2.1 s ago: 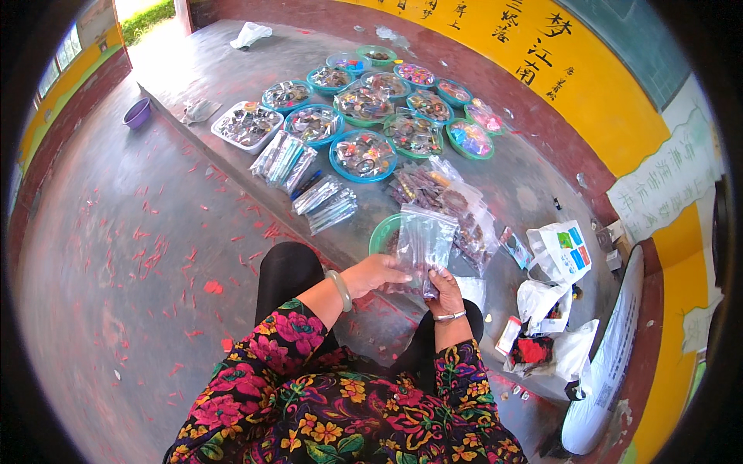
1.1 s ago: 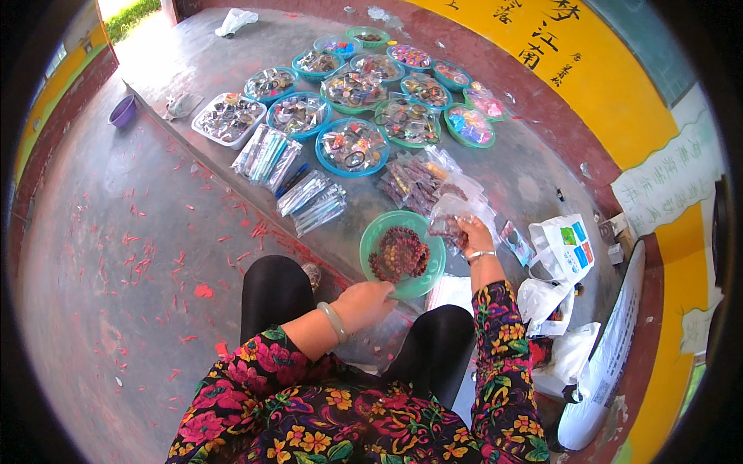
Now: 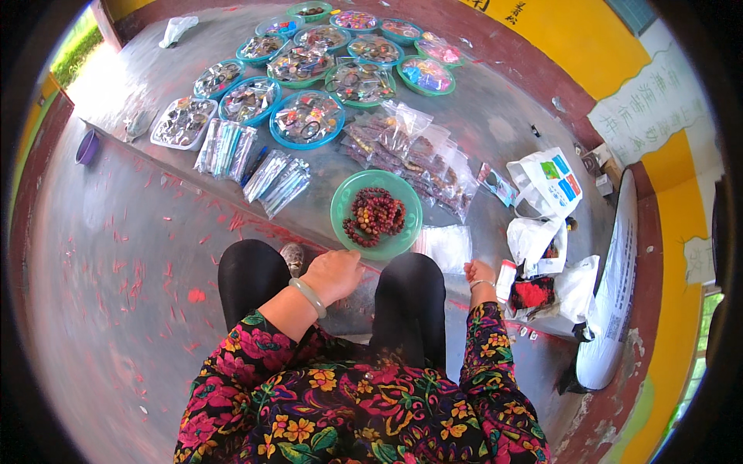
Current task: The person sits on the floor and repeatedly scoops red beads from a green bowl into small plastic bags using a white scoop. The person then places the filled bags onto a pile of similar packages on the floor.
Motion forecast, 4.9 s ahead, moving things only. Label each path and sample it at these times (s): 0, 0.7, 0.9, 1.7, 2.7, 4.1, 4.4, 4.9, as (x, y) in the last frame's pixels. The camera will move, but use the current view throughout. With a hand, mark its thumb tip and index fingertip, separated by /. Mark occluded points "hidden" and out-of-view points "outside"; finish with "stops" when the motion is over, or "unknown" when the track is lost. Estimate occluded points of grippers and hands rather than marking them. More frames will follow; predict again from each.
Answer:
small clear zip bag: hidden hidden hidden (418, 198) (348, 225) stops
left hand: (361, 270)/(353, 262) (361, 272)/(350, 264) (362, 272)/(352, 265) (366, 235)/(362, 235) (357, 230)/(359, 236) stops
right hand: (472, 258)/(469, 260) (424, 257)/(431, 257) (428, 256)/(430, 260) (411, 221)/(410, 220) (363, 235)/(360, 235) stops

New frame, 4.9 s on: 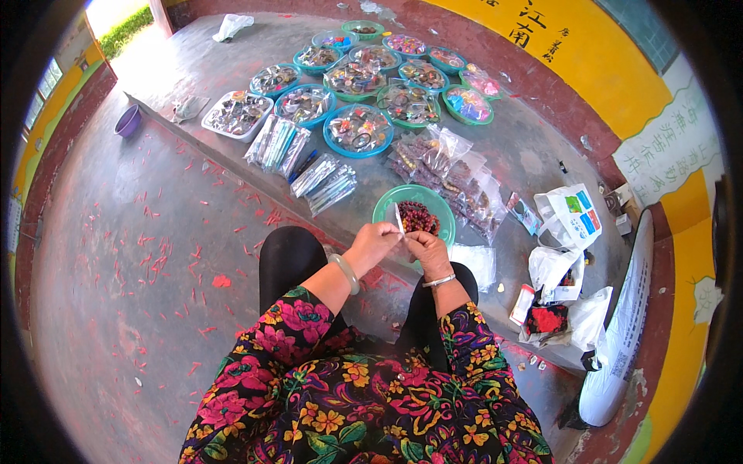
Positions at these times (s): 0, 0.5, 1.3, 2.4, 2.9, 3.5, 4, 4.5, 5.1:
small clear zip bag: (390, 227) (395, 228) (394, 232) (385, 233) (389, 239) (395, 241) (395, 244) (400, 239) (398, 232)
dark red bead bracelet: hidden hidden hidden hidden hidden (416, 220) (409, 219) (404, 224) (400, 239)
left hand: (400, 235)/(400, 239) (402, 238)/(398, 238) (383, 239)/(377, 220) (365, 223)/(365, 223) (371, 229)/(367, 232) (378, 231)/(373, 237) (376, 234)/(375, 237) (383, 228)/(380, 233) (382, 224)/(383, 226)
right hand: (406, 240)/(403, 239) (410, 240)/(406, 239) (401, 252)/(403, 252) (427, 224)/(433, 214) (420, 225)/(426, 218) (419, 221)/(421, 214) (425, 209)/(419, 200) (422, 222)/(415, 215) (431, 220)/(422, 205)

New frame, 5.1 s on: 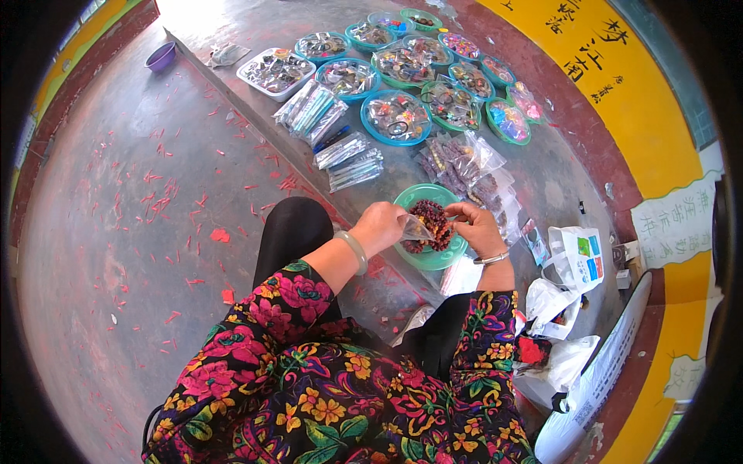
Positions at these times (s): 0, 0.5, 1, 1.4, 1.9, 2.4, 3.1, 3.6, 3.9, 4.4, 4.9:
small clear zip bag: (416, 231) (424, 218) (419, 205) (419, 210) (469, 173) (473, 162) stops
dark red bead bracelet: (417, 238) (418, 235) (418, 228) (416, 225) (465, 189) (461, 168) stops
left hand: (402, 218)/(402, 220) (403, 187)/(409, 193) (410, 206)/(412, 209) (398, 201)/(399, 199) (407, 215)/(409, 211) (418, 207)/(424, 217) unknown
right hand: (452, 227)/(446, 210) (435, 224)/(428, 218) (438, 207)/(433, 205) (430, 213)/(427, 207) (471, 179)/(470, 177) (469, 204)/(464, 203) (496, 230)/(491, 229) (491, 236)/(486, 237) (504, 247)/(497, 247) (464, 312)/(463, 308) (448, 288)/(456, 283)

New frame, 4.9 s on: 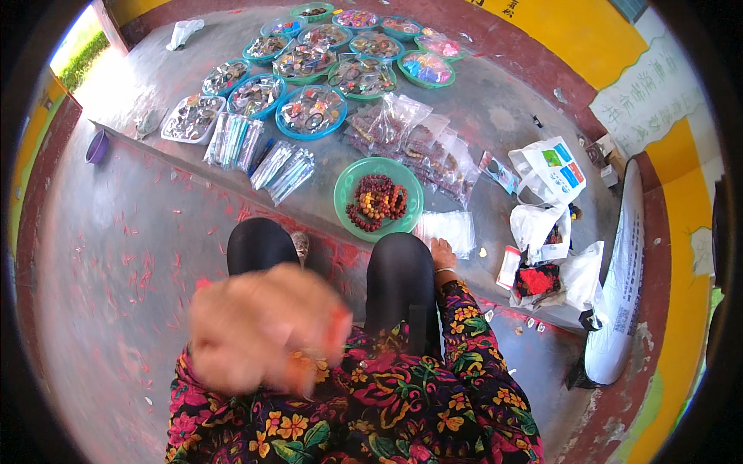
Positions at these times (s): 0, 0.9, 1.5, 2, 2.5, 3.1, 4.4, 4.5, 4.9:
small clear zip bag: hidden (431, 230) (452, 195) (339, 222) (336, 230) (327, 234) (336, 260) (336, 261) (348, 222)
left hand: (257, 359)/(297, 372) (340, 240)/(350, 244) (346, 239)/(353, 243) (322, 219)/(328, 229) (324, 228)/(327, 235) (342, 243)/(332, 244) (331, 250)/(339, 236) (331, 251)/(336, 242) (331, 213)/(326, 214)
right hand: (426, 250)/(433, 242) (436, 241)/(442, 246) (453, 206)/(454, 204) (352, 251)/(345, 243) (354, 253)/(346, 243) (345, 242)/(346, 238) (353, 258)/(357, 253) (354, 258)/(357, 253) (361, 202)/(366, 201)

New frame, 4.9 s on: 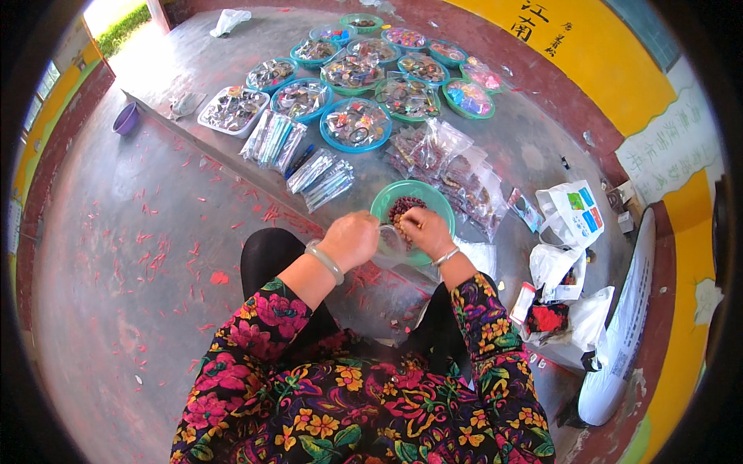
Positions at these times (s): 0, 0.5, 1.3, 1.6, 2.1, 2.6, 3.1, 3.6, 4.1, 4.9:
small clear zip bag: (390, 241) (385, 224) (384, 236) (387, 241) (389, 239) (391, 219) (377, 199) (385, 197) (452, 153) (454, 146)
reddish-orange bead bracelet: hidden (419, 235) (424, 205) (403, 221) (395, 229) (394, 236) (390, 229) (397, 224) (456, 173) (454, 159)
left hand: (375, 230)/(370, 231) (370, 215)/(364, 217) (372, 221)/(366, 222) (377, 222)/(370, 222) (382, 220)/(377, 220) (375, 200)/(373, 206) (335, 160)/(349, 172) (376, 208)/(377, 209) (381, 206)/(384, 209) (383, 212)/(386, 215)
right hand: (404, 224)/(407, 223) (417, 228)/(422, 226) (427, 199)/(421, 194) (415, 210)/(408, 204) (401, 225)/(392, 219) (420, 226)/(408, 203) (395, 226)/(389, 219) (412, 206)/(404, 208) (465, 158)/(457, 159) (479, 272)/(476, 272)

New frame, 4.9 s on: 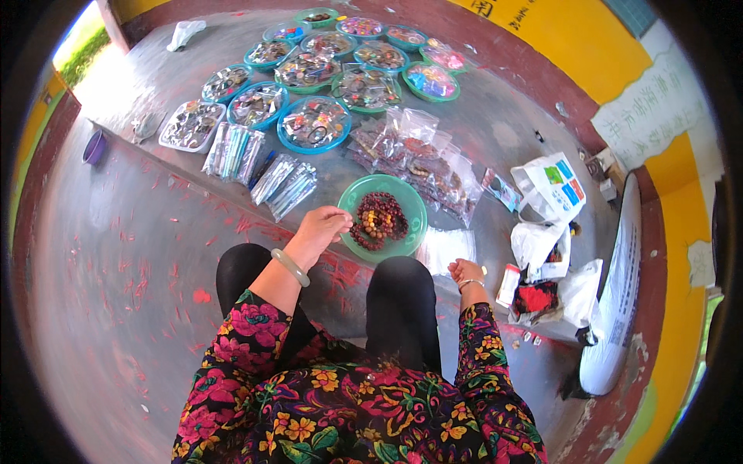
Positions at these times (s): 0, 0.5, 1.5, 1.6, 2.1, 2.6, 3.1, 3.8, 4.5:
small clear zip bag: hidden hidden (445, 204) (407, 202) (364, 228) (364, 225) (359, 221) (358, 217) (363, 223)
left hand: (345, 216)/(350, 218) (352, 220)/(356, 222) (352, 214)/(354, 215) (352, 213)/(351, 206) (353, 229)/(353, 229) (343, 206)/(336, 197) (366, 225)/(365, 228) (362, 224)/(369, 227) (354, 220)/(354, 220)
right hand: (459, 260)/(457, 259) (422, 262)/(432, 262) (451, 221)/(450, 221) (422, 217)/(417, 213) (392, 235)/(386, 226) (386, 233)/(388, 232) (372, 231)/(377, 229) (372, 231)/(376, 227) (382, 221)/(381, 225)

